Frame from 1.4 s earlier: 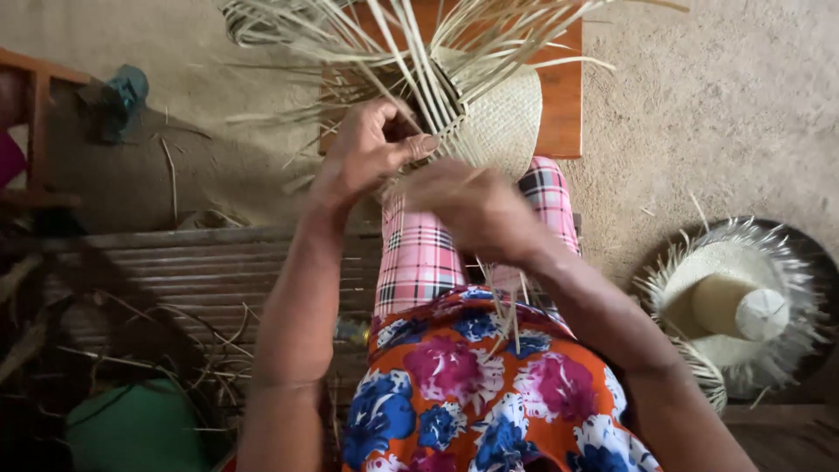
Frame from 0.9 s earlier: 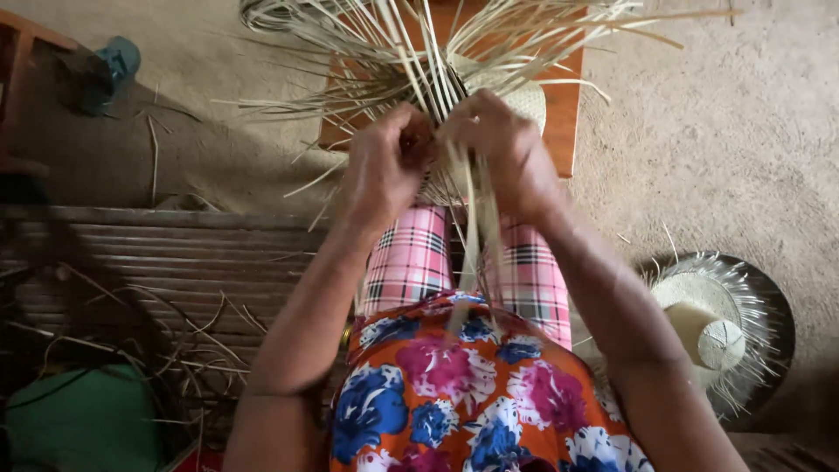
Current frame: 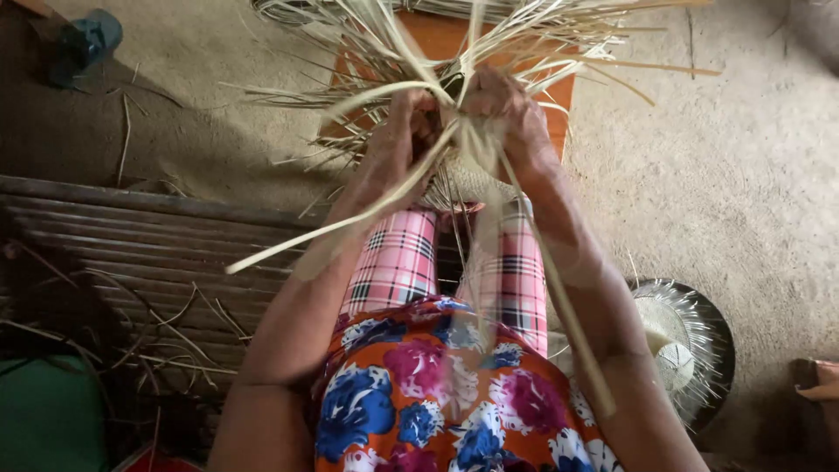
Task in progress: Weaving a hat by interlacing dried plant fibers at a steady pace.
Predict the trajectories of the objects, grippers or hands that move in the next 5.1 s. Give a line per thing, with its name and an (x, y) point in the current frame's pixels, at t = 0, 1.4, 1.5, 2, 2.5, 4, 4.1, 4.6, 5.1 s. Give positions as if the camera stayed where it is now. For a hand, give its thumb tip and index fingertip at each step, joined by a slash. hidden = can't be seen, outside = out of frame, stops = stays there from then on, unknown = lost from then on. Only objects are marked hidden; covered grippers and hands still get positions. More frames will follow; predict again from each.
partly woven straw hat with long loose fibers: (458, 135) (458, 137) (457, 139) (459, 138) (457, 137) (469, 135) (475, 137) (460, 140) (458, 141)
left hand: (426, 111)/(445, 128) (445, 158)/(460, 107) (449, 149)/(461, 109) (464, 132)/(463, 106) (475, 128)/(454, 103) (479, 124)/(439, 93) (470, 125)/(460, 114) (444, 146)/(430, 134) (436, 149)/(441, 83)
right hand: (488, 95)/(483, 82) (460, 125)/(473, 121) (477, 148)/(482, 132) (471, 128)/(475, 129) (479, 128)/(476, 138) (490, 155)/(479, 150) (432, 182)/(415, 169) (509, 163)/(519, 117) (488, 102)/(469, 126)

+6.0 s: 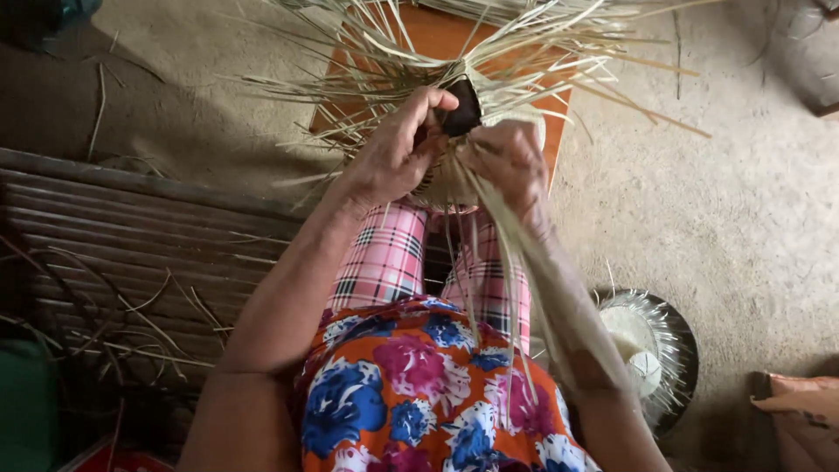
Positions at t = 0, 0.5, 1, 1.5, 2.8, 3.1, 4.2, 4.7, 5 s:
left hand: (437, 140)/(454, 106) (448, 155)/(458, 103) (447, 152)/(463, 102) (462, 141)/(453, 96) (477, 123)/(449, 96) (478, 122)/(451, 91) (441, 140)/(437, 136) (445, 138)/(447, 105) (439, 145)/(465, 77)
right hand: (458, 156)/(468, 138) (459, 120)/(468, 118) (466, 114)/(475, 117) (473, 99)/(479, 99) (528, 119)/(520, 109) (497, 111)/(498, 116) (511, 136)/(485, 118) (476, 134)/(473, 116) (478, 115)/(504, 88)

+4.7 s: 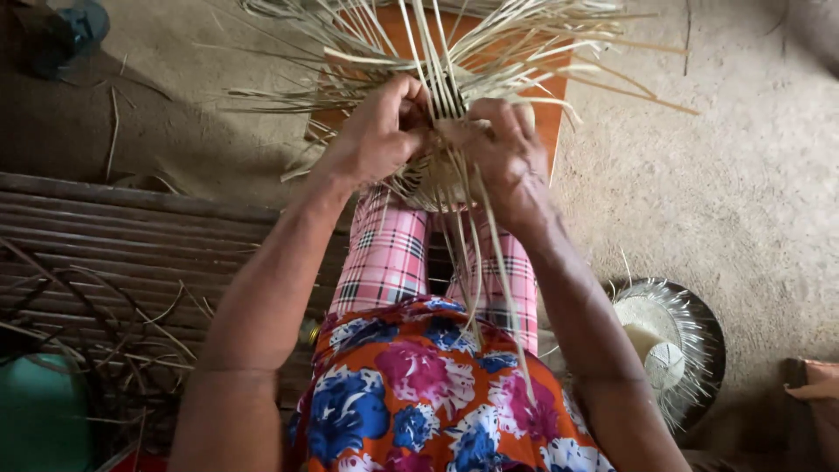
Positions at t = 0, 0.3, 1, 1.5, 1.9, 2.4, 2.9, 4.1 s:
left hand: (429, 140)/(430, 106) (423, 147)/(444, 78) (424, 138)/(434, 107) (423, 149)/(432, 102) (448, 134)/(448, 105) (451, 131)/(439, 84) (455, 121)/(427, 93) (462, 113)/(448, 108)
right hand: (459, 134)/(453, 117) (461, 115)/(485, 86) (441, 139)/(458, 116) (456, 109)/(456, 111) (456, 129)/(454, 122) (459, 119)/(463, 113) (465, 97)/(471, 109) (425, 169)/(414, 158)

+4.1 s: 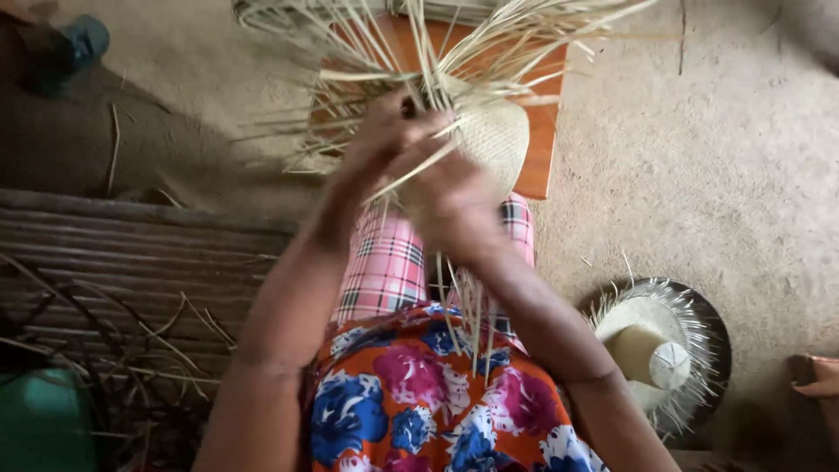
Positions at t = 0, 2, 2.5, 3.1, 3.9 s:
partly woven straw hat with long loose fibers: (452, 139) (430, 145) (433, 147) (435, 144) (441, 145)
left hand: (453, 118)/(439, 114) (425, 144)/(428, 120) (430, 137)/(421, 104) (442, 123)/(423, 98) (443, 132)/(443, 119)
right hand: (419, 174)/(407, 164) (448, 106)/(446, 112) (442, 116)/(445, 111) (454, 94)/(460, 105) (459, 117)/(461, 122)

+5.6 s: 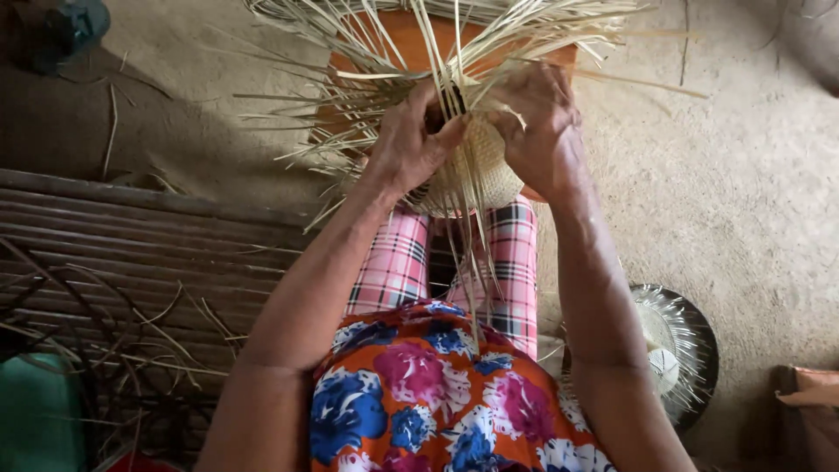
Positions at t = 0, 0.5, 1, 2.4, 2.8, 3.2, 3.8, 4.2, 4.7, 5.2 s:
partly woven straw hat with long loose fibers: (456, 143) (461, 145) (475, 141) (459, 147) (450, 147) (455, 147) stops
left hand: (469, 122)/(452, 107) (469, 121)/(443, 93) (462, 130)/(449, 135) (438, 139)/(454, 74) (445, 123)/(456, 101) (442, 135)/(453, 106) (452, 122)/(440, 105) (461, 125)/(442, 102) (464, 110)/(435, 103) (465, 117)/(447, 97)
right hand: (488, 105)/(491, 96) (508, 97)/(509, 105) (407, 168)/(399, 169) (442, 111)/(445, 104) (456, 159)/(457, 138) (456, 102)/(461, 110) (476, 111)/(474, 122) (471, 92)/(471, 105) (504, 152)/(505, 158) (501, 103)/(499, 109)

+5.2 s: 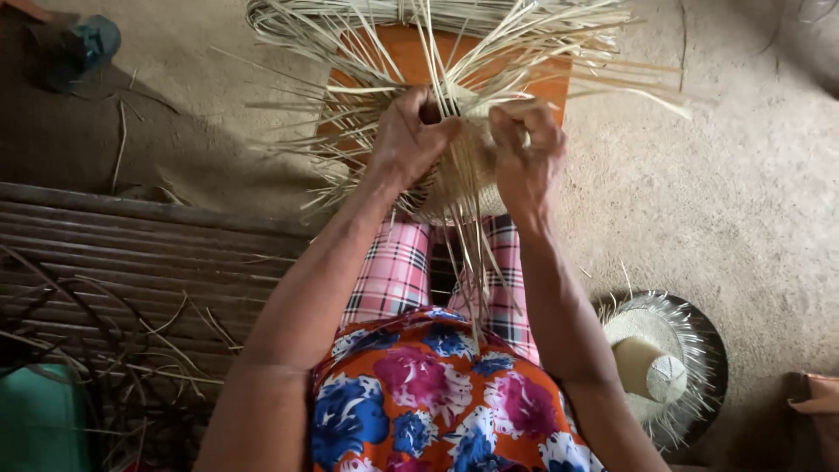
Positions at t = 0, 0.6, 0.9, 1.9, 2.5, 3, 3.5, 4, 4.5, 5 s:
left hand: (462, 122)/(444, 104) (451, 134)/(435, 133) (435, 139)/(435, 92) (435, 128)/(441, 113) (458, 122)/(458, 118) (467, 122)/(452, 113) (452, 118)/(434, 112) (456, 117)/(435, 110) (453, 117)/(447, 121) (448, 106)/(425, 128)
right hand: (496, 107)/(494, 114) (482, 135)/(456, 115) (480, 161)/(460, 89) (447, 149)/(450, 134) (456, 128)/(460, 136) (463, 126)/(475, 135) (467, 107)/(480, 121) (488, 106)/(490, 109) (477, 102)/(474, 110) (457, 153)/(442, 168)

